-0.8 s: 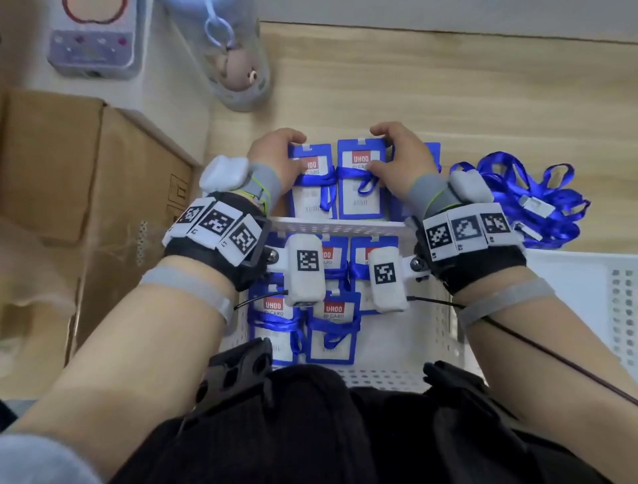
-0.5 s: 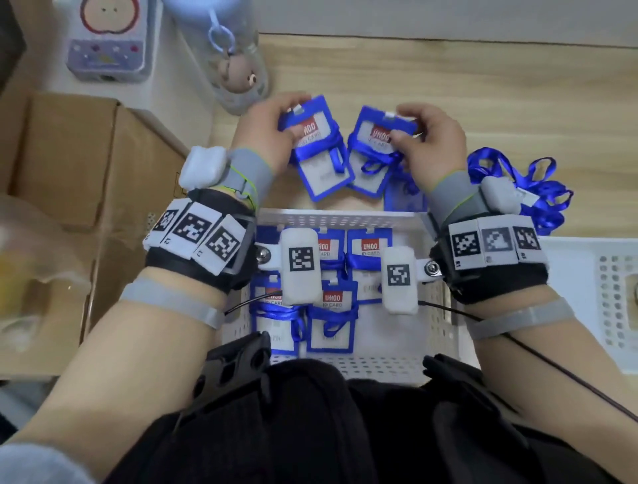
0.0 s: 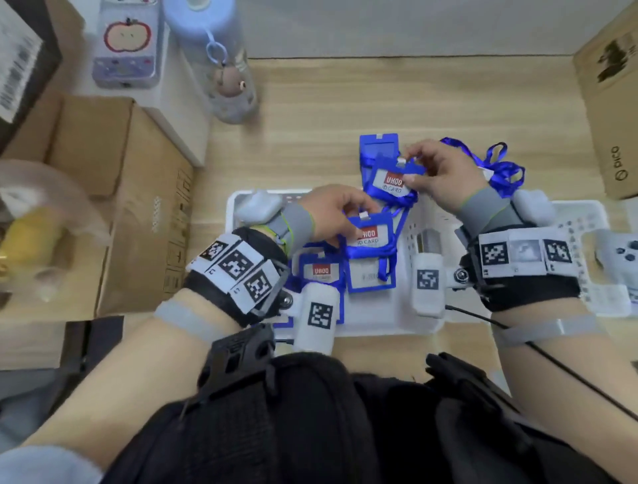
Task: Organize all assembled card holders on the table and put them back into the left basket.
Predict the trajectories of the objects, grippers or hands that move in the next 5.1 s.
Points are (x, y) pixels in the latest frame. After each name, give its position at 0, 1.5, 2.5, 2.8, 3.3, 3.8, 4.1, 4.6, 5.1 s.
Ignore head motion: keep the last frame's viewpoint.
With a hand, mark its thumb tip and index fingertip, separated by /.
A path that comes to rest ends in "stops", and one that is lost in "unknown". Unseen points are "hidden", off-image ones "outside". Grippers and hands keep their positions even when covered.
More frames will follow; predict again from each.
blue card holder with white card: (370, 239) (356, 284) stops
blue card holder with white card: (392, 186) (390, 225) stops
plain blue card holder with lanyard: (377, 157) (385, 143) (388, 290) (392, 294) (426, 290) stops
bunch of blue lanyards: (493, 170) (493, 170) (493, 170) (493, 170) (470, 172) (453, 178) (462, 178) (532, 179) (503, 259)
left hand: (359, 234)/(380, 213) (364, 144)/(363, 128) (318, 251)/(324, 244) (321, 249)/(327, 243) (472, 172)/(471, 131) (459, 203)/(455, 162) (461, 182)/(452, 169) (515, 195)/(525, 177) (508, 272)/(488, 247)
right hand: (400, 181)/(398, 164) (400, 136)/(403, 121) (388, 254)/(386, 240) (393, 259)/(393, 248) (491, 162)/(486, 148) (473, 211)/(460, 158) (483, 183)/(476, 174) (544, 197)/(558, 183) (515, 274)/(506, 257)

